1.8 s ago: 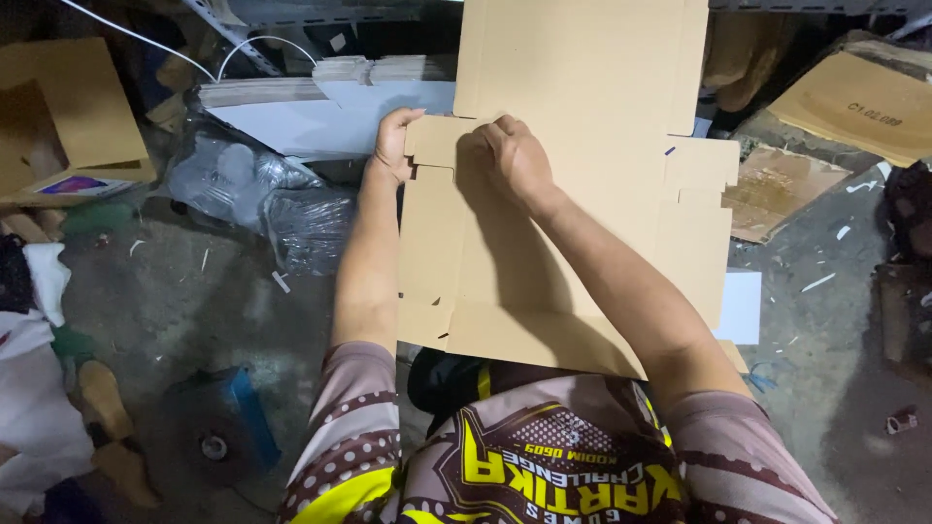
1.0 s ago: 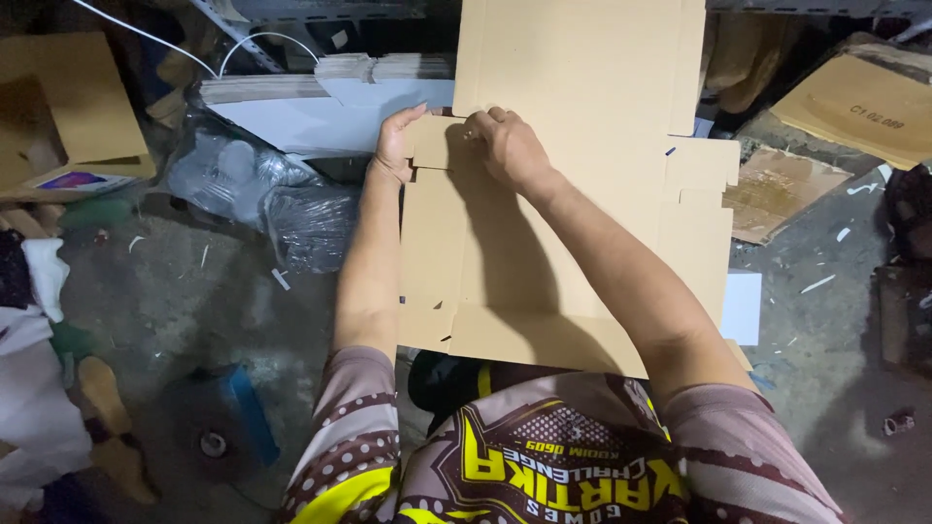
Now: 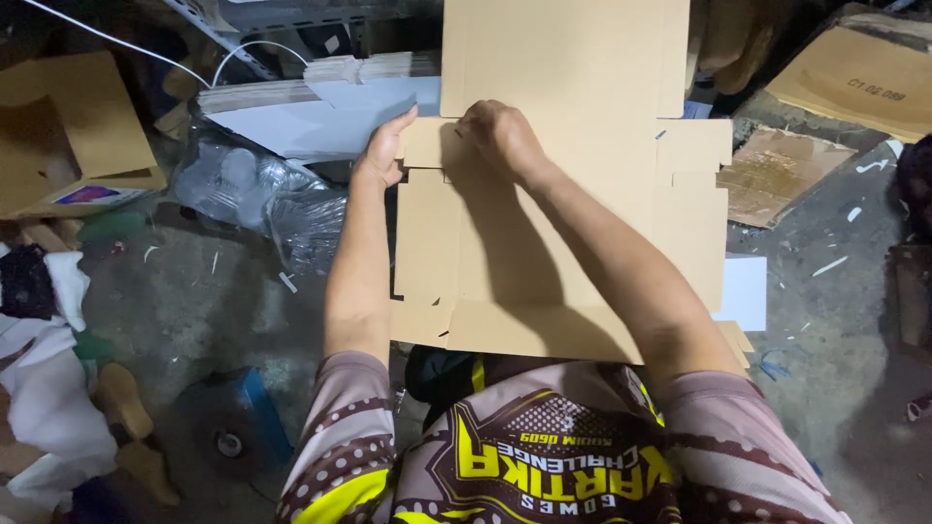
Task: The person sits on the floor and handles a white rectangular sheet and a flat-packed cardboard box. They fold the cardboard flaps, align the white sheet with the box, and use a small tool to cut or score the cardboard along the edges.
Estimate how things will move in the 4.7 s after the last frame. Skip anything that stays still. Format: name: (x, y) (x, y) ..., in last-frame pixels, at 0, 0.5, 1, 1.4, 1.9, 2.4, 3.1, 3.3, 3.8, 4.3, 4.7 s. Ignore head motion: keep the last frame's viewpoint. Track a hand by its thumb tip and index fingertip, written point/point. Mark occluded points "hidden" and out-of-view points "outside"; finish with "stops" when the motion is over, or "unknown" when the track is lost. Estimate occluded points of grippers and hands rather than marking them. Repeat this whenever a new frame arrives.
flat brown and white cardboard box blank: (559, 178) (556, 187) (552, 187) (555, 188) (556, 183) (562, 175) (567, 180) (559, 168) (564, 204) (555, 251) (552, 256)
left hand: (418, 111)/(432, 124) (402, 113)/(401, 105) (436, 111)/(418, 94) (451, 135)/(433, 115) (449, 136)/(434, 127) (440, 134)/(417, 115) (434, 153)/(432, 143) (436, 135)/(418, 127) (447, 186)/(459, 132) (428, 187)/(462, 164) (453, 187)/(464, 170)
right hand: (473, 124)/(467, 122) (780, 138)/(775, 155) (784, 171)/(764, 182) (715, 130)/(721, 118) (719, 142)/(723, 115) (711, 125)/(709, 109) (726, 143)/(737, 137) (717, 132)/(718, 111) (683, 166)/(676, 145) (689, 192)/(655, 170) (673, 207)/(644, 178)

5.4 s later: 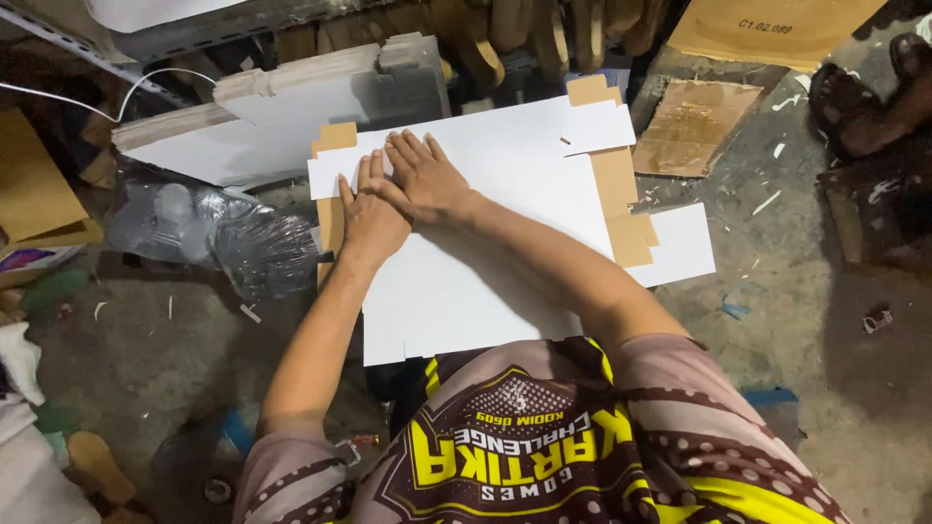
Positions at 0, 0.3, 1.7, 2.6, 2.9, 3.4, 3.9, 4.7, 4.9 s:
flat brown and white cardboard box blank: (488, 226) (483, 228) (483, 224) (482, 214) (484, 212) (475, 186) (476, 191) (478, 184) (481, 182)
left hand: (409, 199)/(398, 162) (418, 193)/(401, 163) (378, 260)/(390, 229) (368, 247)/(383, 223) (360, 205)/(357, 231) (385, 175)/(365, 172) (392, 185)/(376, 159) (415, 229)/(404, 207) (418, 232)/(408, 206)
right hand: (374, 185)/(389, 148) (466, 152)/(485, 117) (589, 208)/(570, 194) (583, 220)/(561, 183) (582, 178)/(579, 166) (563, 153)/(597, 116) (561, 158)/(595, 110) (377, 251)/(376, 198) (405, 246)/(409, 189)

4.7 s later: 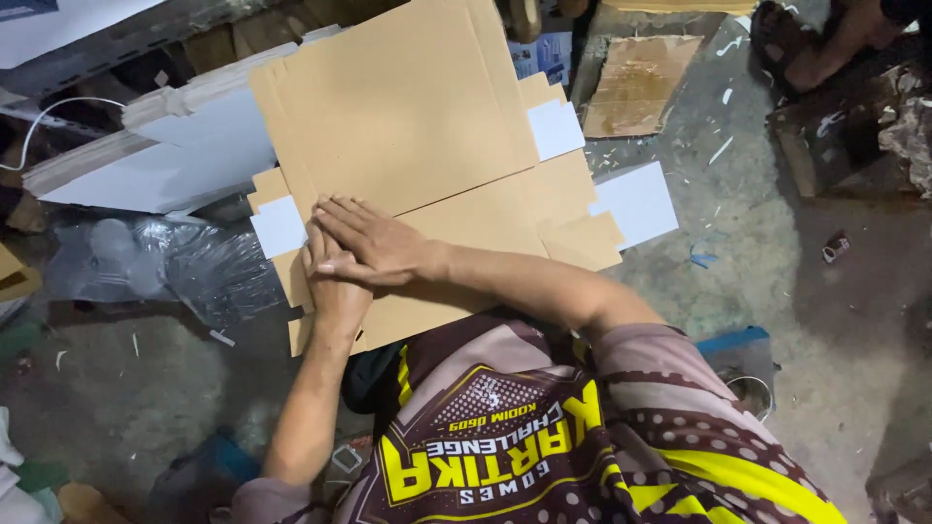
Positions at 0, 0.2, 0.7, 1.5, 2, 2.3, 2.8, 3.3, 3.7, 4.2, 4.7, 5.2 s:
flat brown and white cardboard box blank: (425, 186) (429, 184) (429, 186) (429, 178) (415, 177) (419, 178) (417, 174) stops
left hand: (367, 242)/(353, 220) (371, 244)/(357, 218) (377, 245)/(359, 215) (450, 235)/(417, 181) stops
right hand: (327, 275)/(319, 217) (358, 264)/(353, 201) (501, 188)/(512, 135) outside outside outside outside outside outside outside outside outside

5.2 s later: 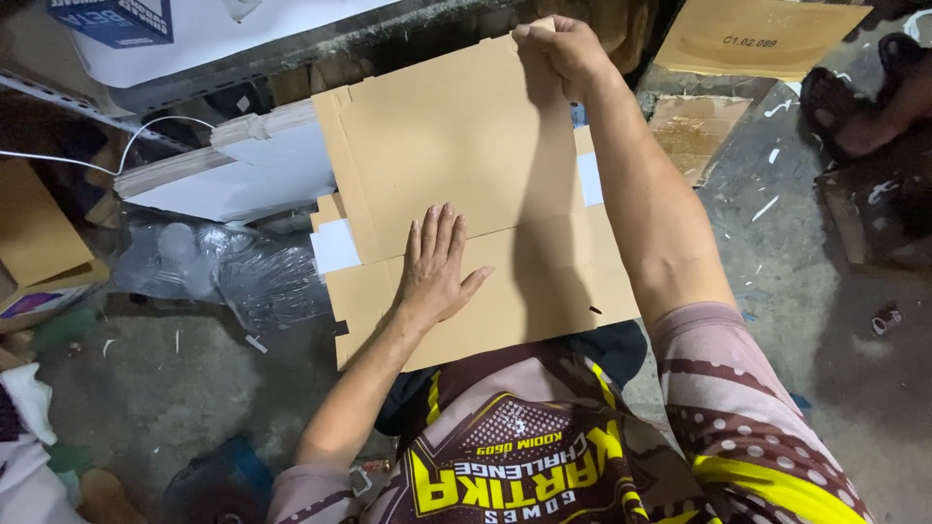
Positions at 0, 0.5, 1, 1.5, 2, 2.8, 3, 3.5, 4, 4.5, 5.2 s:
left hand: (489, 269)/(461, 217) (489, 269)/(462, 216) (489, 269)/(461, 216) (489, 268)/(461, 216) (492, 268)/(464, 216) (491, 267)/(462, 214) (491, 267)/(464, 214) (489, 274)/(459, 265) (327, 123)/(308, 119) (323, 89)/(330, 97) (336, 76)/(332, 82)
right hand: (519, 31)/(538, 43) (539, 45)/(539, 47) (537, 77)/(551, 82) (538, 81)/(528, 52) (526, 90)/(539, 87) (637, 70)/(631, 67) (724, 84)/(715, 89) (434, 185)/(423, 186) (432, 194)/(428, 198) (430, 202)/(424, 204) (427, 208)/(421, 207)

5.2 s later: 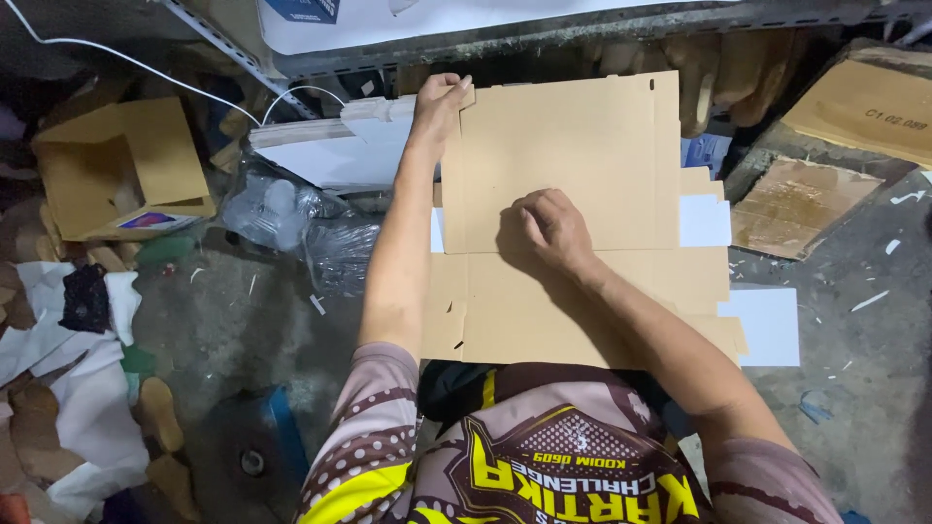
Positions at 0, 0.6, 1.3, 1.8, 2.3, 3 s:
left hand: (467, 78)/(460, 82) (459, 106)/(460, 82) (459, 76)/(452, 101) (465, 83)/(458, 91) (442, 108)/(436, 98) (546, 241)/(548, 210)
right hand: (523, 213)/(517, 212) (522, 214)/(515, 210) (521, 211)/(516, 210) (519, 213)/(514, 209) (521, 211)/(515, 207) (574, 147)/(570, 141)

